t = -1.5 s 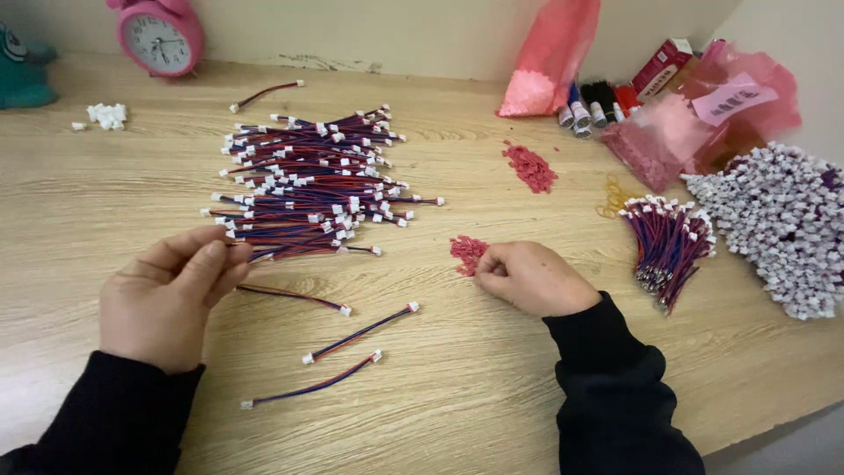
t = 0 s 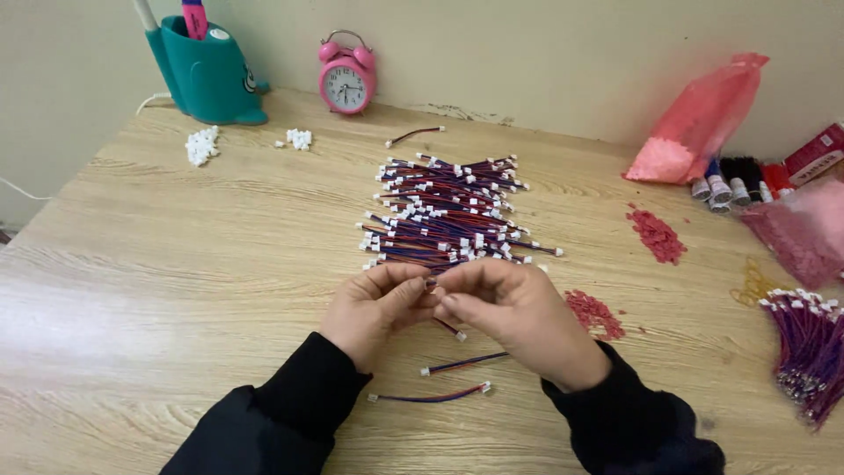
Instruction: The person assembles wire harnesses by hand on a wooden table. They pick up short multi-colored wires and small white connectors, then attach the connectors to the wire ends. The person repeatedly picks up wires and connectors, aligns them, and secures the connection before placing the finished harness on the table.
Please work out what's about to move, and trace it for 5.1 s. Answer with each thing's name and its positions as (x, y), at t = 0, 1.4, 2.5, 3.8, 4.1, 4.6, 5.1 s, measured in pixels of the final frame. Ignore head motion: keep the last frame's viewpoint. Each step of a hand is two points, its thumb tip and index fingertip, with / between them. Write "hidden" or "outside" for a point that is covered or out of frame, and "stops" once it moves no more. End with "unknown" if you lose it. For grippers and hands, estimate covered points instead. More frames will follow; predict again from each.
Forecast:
short red-blue wire with white connectors: (435, 281) (443, 296) (454, 366) (477, 387) stops
short red-blue wire with white connectors: (440, 321) (440, 321) (416, 307) (462, 311) (461, 314) (473, 290) (438, 279)
left hand: (423, 283)/(428, 271) (431, 295)/(427, 268) (371, 285)/(380, 275) (416, 301)/(418, 298) (418, 305)/(420, 294) (418, 293)/(416, 275) (415, 285)/(413, 270)
right hand: (442, 305)/(435, 282) (436, 300)/(432, 299) (450, 351)/(444, 345) (572, 325)/(578, 323) (570, 320)/(576, 321) (538, 292)/(533, 277) (438, 305)/(433, 284)

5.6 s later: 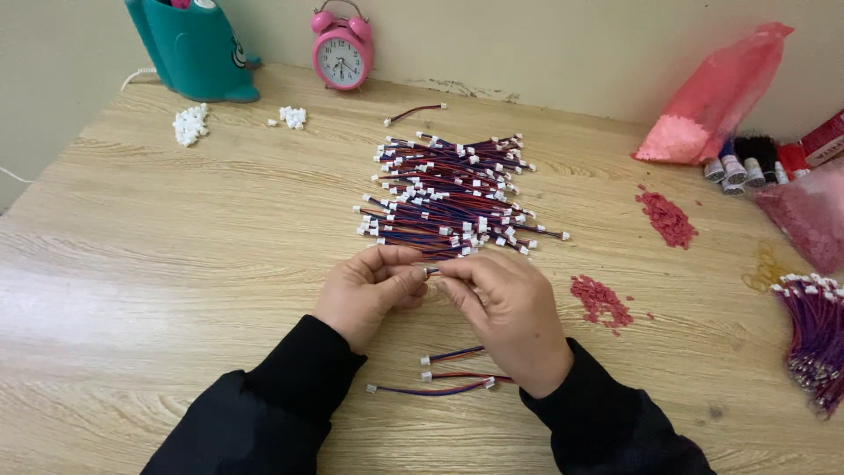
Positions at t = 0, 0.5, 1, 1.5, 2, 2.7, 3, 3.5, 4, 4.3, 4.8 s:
short red-blue wire with white connectors: (439, 272) (438, 283) (438, 282) (443, 285) (467, 291) (466, 336) stops
short red-blue wire with white connectors: hidden hidden hidden hidden hidden (444, 259) (443, 261) (441, 272) (474, 278) (459, 278) (458, 279)
left hand: (423, 272)/(419, 257) (429, 285)/(427, 265) (425, 280)/(421, 258) (431, 286)/(427, 263) (435, 289)/(433, 261) (393, 269)/(388, 255) (387, 264)/(380, 252) (389, 263)/(383, 253) (425, 286)/(433, 276) (418, 280)/(426, 273) (422, 281)/(426, 272)
right hand: (441, 275)/(431, 267) (433, 288)/(428, 278) (435, 288)/(430, 282) (441, 288)/(434, 280) (448, 294)/(437, 285) (503, 271)/(495, 262) (592, 268)/(589, 259) (494, 289)/(495, 279) (534, 283)/(533, 273) (617, 289)/(592, 275) (581, 291)/(571, 282)

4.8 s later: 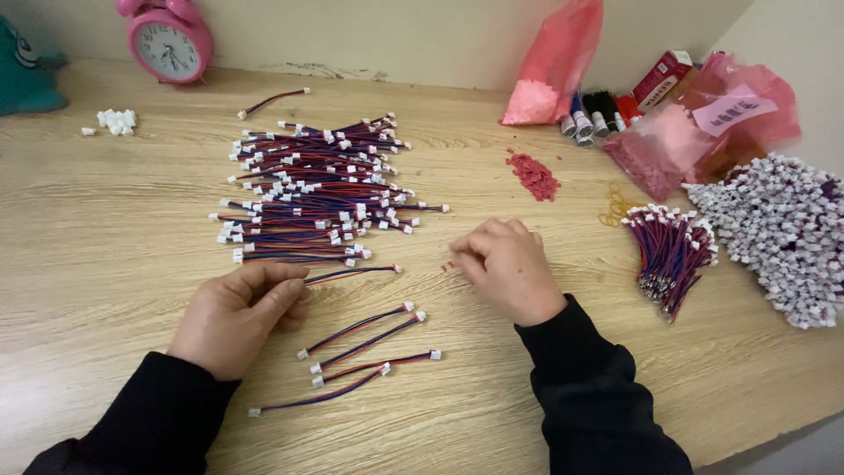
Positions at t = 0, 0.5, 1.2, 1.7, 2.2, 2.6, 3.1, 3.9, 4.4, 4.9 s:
short red-blue wire with white connectors: (346, 272) (345, 275) (317, 273) (297, 275) (294, 273) (294, 276) (292, 275) (325, 285) (352, 319) (352, 319)
short red-blue wire with white connectors: hidden hidden hidden hidden hidden hidden hidden hidden (265, 266) (298, 266)
left hand: (298, 284)/(303, 274) (299, 286)/(306, 276) (300, 279)/(305, 268) (298, 276)/(299, 262) (301, 274)/(293, 254) (303, 277)/(294, 255) (298, 279)/(291, 252) (310, 287)/(304, 245) (277, 274)/(267, 257) (271, 285)/(265, 269)
right hand: (462, 260)/(452, 252) (441, 268)/(447, 270) (355, 259)/(340, 257) (319, 274)/(313, 253) (311, 271)/(302, 266) (306, 274)/(292, 271) (297, 274)/(294, 273) (317, 287)/(305, 286) (439, 226)/(430, 217) (451, 270)/(453, 261)

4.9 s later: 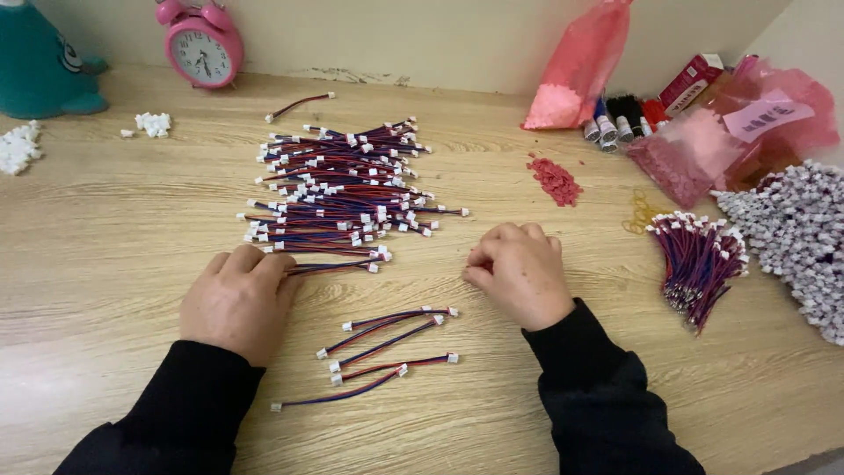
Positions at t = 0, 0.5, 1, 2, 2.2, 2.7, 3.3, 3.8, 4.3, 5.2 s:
short red-blue wire with white connectors: (330, 265) (334, 265) (373, 253) (353, 266) (339, 273) (342, 275) (353, 280) (387, 350) stops
short red-blue wire with white connectors: (323, 268) (316, 284) (304, 297) (304, 297) (304, 297) (304, 297) (308, 282) (310, 275) (326, 273) (353, 258)
left hand: (294, 284)/(288, 269) (292, 282)/(286, 274) (316, 268)/(318, 261) (325, 275)/(320, 254) (324, 274)/(318, 252) (324, 275)/(317, 251) (331, 282)/(325, 248) (272, 274)/(271, 255) (279, 272)/(277, 271) (321, 277)/(322, 265)
right hand: (470, 275)/(472, 266) (461, 254)/(470, 254) (394, 289)/(387, 272) (324, 277)/(326, 269) (321, 277)/(321, 278) (336, 274)/(324, 275) (335, 283)/(324, 281) (483, 228)/(461, 221) (470, 249)/(475, 245) (393, 276)/(395, 262)

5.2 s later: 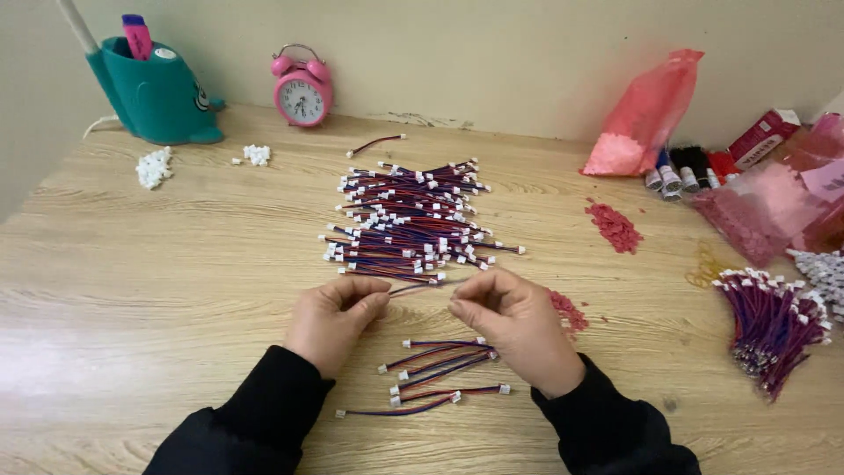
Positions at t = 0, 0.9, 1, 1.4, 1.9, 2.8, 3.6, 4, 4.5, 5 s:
short red-blue wire with white connectors: (422, 285) (413, 301) (413, 303) (414, 309) (419, 315) (429, 354) (431, 374) stops
short red-blue wire with white connectors: hidden hidden hidden hidden hidden (383, 273) (405, 277) (413, 282) stops
left hand: (387, 299)/(388, 288) (398, 302)/(397, 284) (399, 303)/(398, 284) (403, 310)/(400, 287) (399, 313)/(398, 287) (336, 280)/(341, 267) (356, 293)/(354, 285) (376, 298)/(378, 290) (382, 300)/(385, 293) (381, 298)/(388, 288)
right hand: (455, 305)/(458, 292) (409, 302)/(411, 297) (408, 303)/(411, 300) (408, 312)/(412, 310) (420, 316)/(410, 312) (442, 326)/(426, 321) (551, 285)/(531, 277) (547, 291)/(536, 287) (527, 281)/(532, 286) (532, 277)/(536, 281)

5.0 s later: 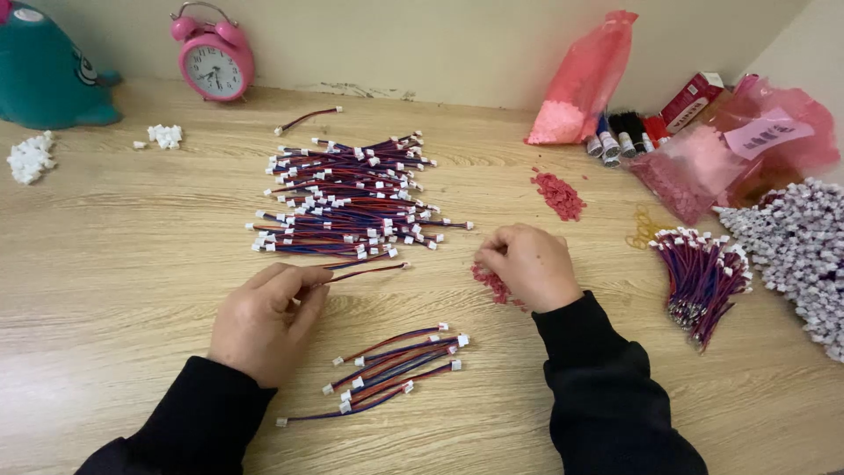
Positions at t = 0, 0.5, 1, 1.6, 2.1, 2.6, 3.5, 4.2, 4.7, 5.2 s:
short red-blue wire with white connectors: (360, 272) (364, 274) (363, 278) (364, 279) (373, 287) (355, 276) (361, 280) (363, 296) stops
left hand: (320, 290)/(326, 278) (320, 293)/(328, 281) (322, 297)/(332, 284) (326, 296)/(334, 285) (329, 282)/(335, 274) (334, 288)/(332, 267) (343, 295)/(336, 272) (353, 302)/(345, 279) (352, 305)/(346, 284) (347, 301)/(340, 278)
right hand: (481, 253)/(485, 256) (471, 264)/(477, 269) (460, 268)/(463, 264) (467, 267)/(471, 264) (449, 250)/(447, 248) (362, 295)/(356, 276) (364, 294)/(351, 277) (356, 296)/(351, 298) (353, 302)/(347, 296) (351, 304)/(355, 307)

